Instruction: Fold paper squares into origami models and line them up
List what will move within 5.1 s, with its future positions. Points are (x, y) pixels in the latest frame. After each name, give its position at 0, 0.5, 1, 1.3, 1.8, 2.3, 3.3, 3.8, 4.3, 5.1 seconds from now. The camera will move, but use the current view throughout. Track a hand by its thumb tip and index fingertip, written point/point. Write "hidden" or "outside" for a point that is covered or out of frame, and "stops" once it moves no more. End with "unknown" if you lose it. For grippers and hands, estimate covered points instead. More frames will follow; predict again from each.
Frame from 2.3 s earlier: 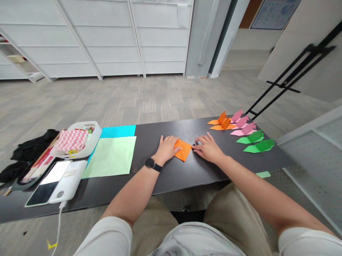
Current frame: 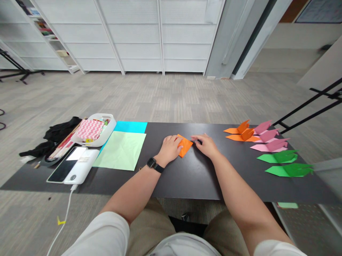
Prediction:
orange folded origami paper: (184, 146) (184, 146) (187, 147) (189, 148) (190, 148) (189, 148) (188, 148) stops
left hand: (182, 147)/(183, 141) (181, 147)/(184, 141) (184, 151)/(190, 148) (186, 151)/(188, 149) (187, 152)/(189, 153) (190, 152)/(187, 152) (187, 153)/(190, 150) (186, 151)/(189, 148) (183, 147)/(187, 145) (183, 149)/(187, 145)
right hand: (196, 142)/(189, 138) (195, 142)/(188, 139) (195, 145)/(190, 145) (197, 144)/(193, 145) (195, 144)/(194, 144) (193, 143)/(192, 143) (191, 143)/(191, 140) (196, 138)/(195, 136) (190, 143)/(190, 142) (187, 157)/(189, 142)

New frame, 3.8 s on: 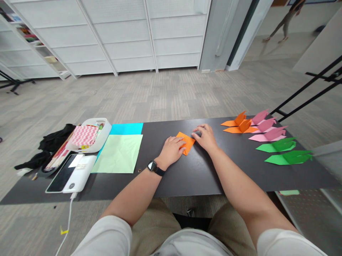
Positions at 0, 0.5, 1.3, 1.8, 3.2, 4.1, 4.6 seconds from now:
left hand: (184, 148)/(187, 145) (181, 145)/(185, 142) (181, 146)/(185, 142) (182, 147)/(185, 141) (176, 142)/(178, 137) (177, 143)/(176, 143) (177, 143)/(175, 140)
right hand: (193, 134)/(193, 133) (187, 139)/(188, 139) (185, 154)/(186, 139) (187, 144)/(186, 140) (193, 140)/(188, 139) (187, 147)/(185, 147) (188, 146)/(182, 146)

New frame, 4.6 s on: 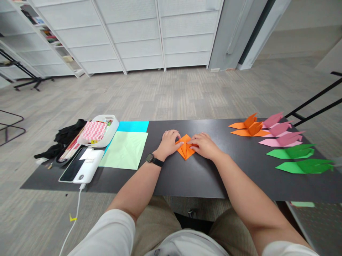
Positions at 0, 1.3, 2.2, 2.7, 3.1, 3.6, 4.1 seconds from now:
left hand: (182, 143)/(180, 140) (183, 148)/(185, 137) (184, 155)/(185, 139) (186, 152)/(185, 138) (187, 152)/(184, 137) (182, 142)/(184, 139) (182, 141)/(184, 137)
right hand: (192, 147)/(187, 146) (191, 143)/(189, 140) (188, 145)/(189, 140) (189, 144)/(189, 140) (189, 146)/(187, 140) (190, 143)/(189, 132) (192, 141)/(191, 140)

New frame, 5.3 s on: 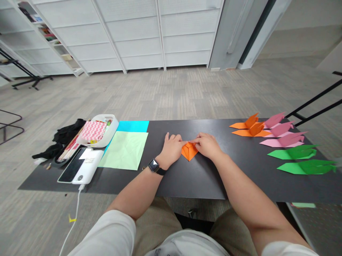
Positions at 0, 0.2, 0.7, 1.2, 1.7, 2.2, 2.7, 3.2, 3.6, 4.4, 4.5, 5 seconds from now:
left hand: (180, 145)/(187, 144) (178, 145)/(184, 144) (184, 147)/(182, 144) (184, 148)/(184, 142) (184, 148)/(184, 141) (185, 141)/(181, 143) (184, 147)/(188, 148) (187, 151)/(187, 151) (185, 140)/(186, 142) (180, 141)/(182, 138) stops
right hand: (196, 143)/(188, 142) (198, 142)/(191, 142) (195, 144)/(194, 143) (193, 144)/(190, 142) (195, 138)/(197, 144) (197, 146)/(193, 142) (198, 144)/(194, 140) (198, 145)/(194, 140) (195, 143)/(192, 138) (195, 141)/(190, 138) (195, 142)/(190, 138) (196, 141)/(194, 143)

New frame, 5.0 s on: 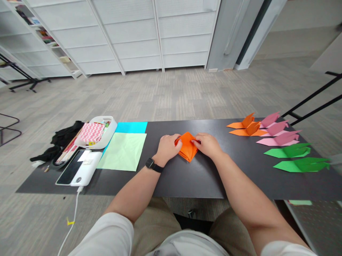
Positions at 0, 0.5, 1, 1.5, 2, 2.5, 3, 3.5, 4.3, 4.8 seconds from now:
orange folded origami paper: (187, 146) (193, 149) (193, 146) (190, 142) (192, 141) stops
left hand: (179, 141)/(181, 139) (176, 142)/(186, 132) (179, 144)/(183, 141) (183, 150)/(186, 145) (187, 150)/(188, 148) (186, 152)/(189, 150) (186, 155)/(188, 151) (183, 145)/(182, 143) (176, 141)/(179, 140) (179, 143)/(181, 144)
right hand: (194, 141)/(192, 143) (197, 141)/(194, 142) (202, 131)/(199, 127) (201, 142)/(194, 141) (203, 141)/(200, 143) (197, 142)/(192, 144) (196, 143)/(192, 144) (202, 144)/(199, 143) (199, 140)/(197, 141) (201, 139)/(199, 140)

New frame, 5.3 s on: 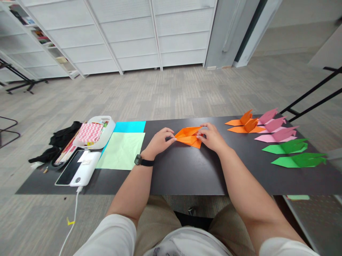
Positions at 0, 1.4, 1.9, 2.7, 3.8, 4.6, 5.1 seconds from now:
orange folded origami paper: (190, 137) (189, 135) (183, 133) stops
left hand: (175, 139)/(174, 141) (187, 149)/(189, 143) (187, 150)/(186, 143) (186, 149)/(186, 143) (186, 150)/(187, 143) (184, 147)/(183, 143) (173, 143)/(172, 138)
right hand: (198, 136)/(197, 137) (199, 133)/(195, 127) (197, 134)/(193, 134) (192, 140)/(189, 140) (203, 132)/(202, 132) (188, 143)/(184, 141) (189, 143)/(185, 141)

